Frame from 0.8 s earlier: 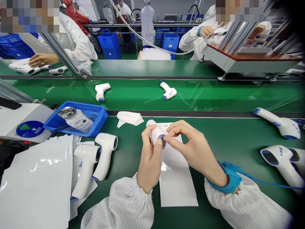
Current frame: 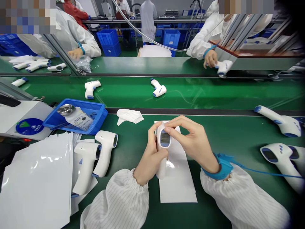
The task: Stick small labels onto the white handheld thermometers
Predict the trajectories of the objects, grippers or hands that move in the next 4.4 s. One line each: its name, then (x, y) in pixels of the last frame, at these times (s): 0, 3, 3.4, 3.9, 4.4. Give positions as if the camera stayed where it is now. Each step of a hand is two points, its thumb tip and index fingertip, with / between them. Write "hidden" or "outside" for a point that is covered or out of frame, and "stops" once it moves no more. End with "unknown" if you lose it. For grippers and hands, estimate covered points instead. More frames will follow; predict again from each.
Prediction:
white handheld thermometer: (163, 145) (40, 95) stops
white handheld thermometer: (158, 88) (195, 92) (162, 161) (165, 151) (167, 147)
blank glossy backing sheet: (176, 169) (45, 191) stops
left hand: (170, 150)/(161, 123) (11, 197)/outside (177, 175)/(158, 131) (178, 147)/(163, 130) (176, 145)/(165, 131)
right hand: (165, 129)/(166, 131) (194, 95)/(194, 98) (170, 152)/(160, 135) (180, 147)/(178, 144) (179, 142)/(177, 144)

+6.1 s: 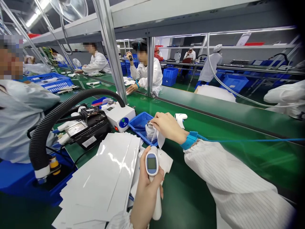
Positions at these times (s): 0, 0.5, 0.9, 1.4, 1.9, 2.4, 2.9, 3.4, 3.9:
white handheld thermometer: (152, 170) (154, 165) (166, 174) (176, 181) (181, 183) (176, 184) (226, 208) (239, 214) (251, 219)
white wiping cloth: (160, 135) (170, 174) (172, 175) (187, 204) (190, 208) (187, 155) stops
left hand: (162, 163)/(146, 148) (163, 163)/(148, 146) (176, 178)/(162, 152) (189, 190)/(170, 157) (189, 193)/(176, 158) (188, 184)/(169, 152) (249, 219)/(221, 179) (265, 226)/(231, 187) outside/(240, 189)
right hand: (152, 122)/(151, 126) (162, 161)/(154, 159) (183, 178)/(169, 173) (196, 184)/(180, 179) (202, 188)/(190, 180) (206, 156)/(195, 147) (262, 228)/(257, 226) (256, 224)/(251, 226) outside

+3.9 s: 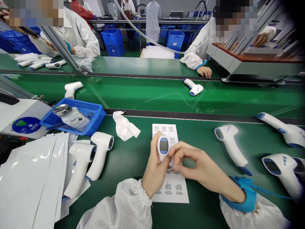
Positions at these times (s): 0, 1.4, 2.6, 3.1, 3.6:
white handheld thermometer: (163, 149) (162, 150) (150, 144) (144, 144) (138, 142)
left hand: (171, 149)/(160, 132) (168, 154)/(159, 132) (156, 147)/(149, 130) (154, 147)/(149, 130) (148, 141)/(145, 128)
right hand: (175, 164)/(179, 170) (166, 140)/(166, 142) (159, 139)/(159, 129) (156, 137)/(147, 131) (154, 136)/(156, 139)

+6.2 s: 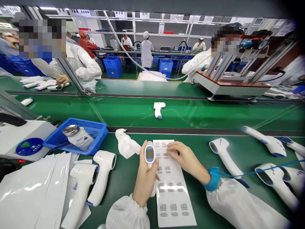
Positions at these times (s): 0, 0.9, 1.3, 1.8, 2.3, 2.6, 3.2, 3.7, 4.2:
white handheld thermometer: (150, 159) (158, 156) (160, 158) (161, 159) (162, 159) (162, 159) (163, 161) (163, 162) (156, 159)
left hand: (157, 155)/(145, 141) (164, 154)/(154, 140) (167, 159)/(156, 140) (168, 161)/(156, 141) (167, 163)/(157, 142) (168, 163)/(158, 142) (163, 159)/(157, 143) (163, 160)/(158, 143) (154, 153)/(153, 146)
right hand: (168, 151)/(166, 152) (171, 173)/(174, 176) (162, 151)/(164, 154) (162, 149)/(164, 152) (163, 148)/(165, 152) (164, 149)/(165, 152) (164, 148)/(166, 153) (164, 149)/(165, 152) (161, 151)/(163, 153)

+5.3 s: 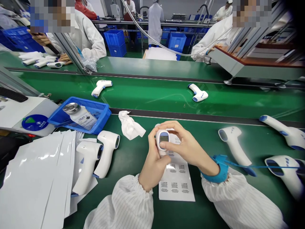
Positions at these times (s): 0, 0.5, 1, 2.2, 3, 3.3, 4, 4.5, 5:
white handheld thermometer: (163, 142) (162, 143) (161, 144) (162, 145) (153, 143) (168, 118) (147, 83) (177, 86) (177, 86)
white handheld thermometer: (198, 94) (198, 94) (198, 94) (198, 94) (198, 94) (198, 94) (198, 94) (157, 145) (162, 144)
left hand: (169, 157)/(161, 128) (166, 156)/(158, 128) (161, 141)/(157, 128) unknown
right hand: (161, 141)/(159, 130) (159, 149)/(155, 134) (168, 131)/(165, 130) (166, 133)/(166, 134) (161, 149)/(161, 150) (171, 127)/(172, 124) (148, 89)/(149, 84) (172, 140)/(169, 143) (172, 147)/(170, 149)

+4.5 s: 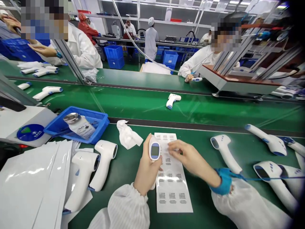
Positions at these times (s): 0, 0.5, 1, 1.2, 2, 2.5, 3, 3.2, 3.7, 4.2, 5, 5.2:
white handheld thermometer: (154, 153) (161, 152) (163, 151) (163, 151) (164, 152) (164, 155) (164, 155) (164, 156) (163, 152) (159, 152) (158, 152) (158, 157)
left hand: (163, 153)/(151, 134) (165, 152)/(156, 135) (169, 151)/(156, 134) (167, 155)/(156, 134) (168, 161)/(156, 135) (164, 153)/(156, 135) (164, 154)/(156, 136) (164, 153)/(156, 136) (164, 154)/(157, 137) (155, 146)/(156, 141) (157, 147)/(157, 140) (157, 145)/(156, 138)
right hand: (168, 149)/(166, 152) (169, 156)/(167, 158) (165, 150)/(166, 154) (163, 145)/(164, 148) (163, 142)/(164, 145) (163, 142)/(165, 145) (164, 142)/(165, 145) (164, 143)/(165, 146) (164, 142)/(165, 141) (164, 143)/(164, 146) (162, 151)/(166, 144) (166, 143)/(169, 141)

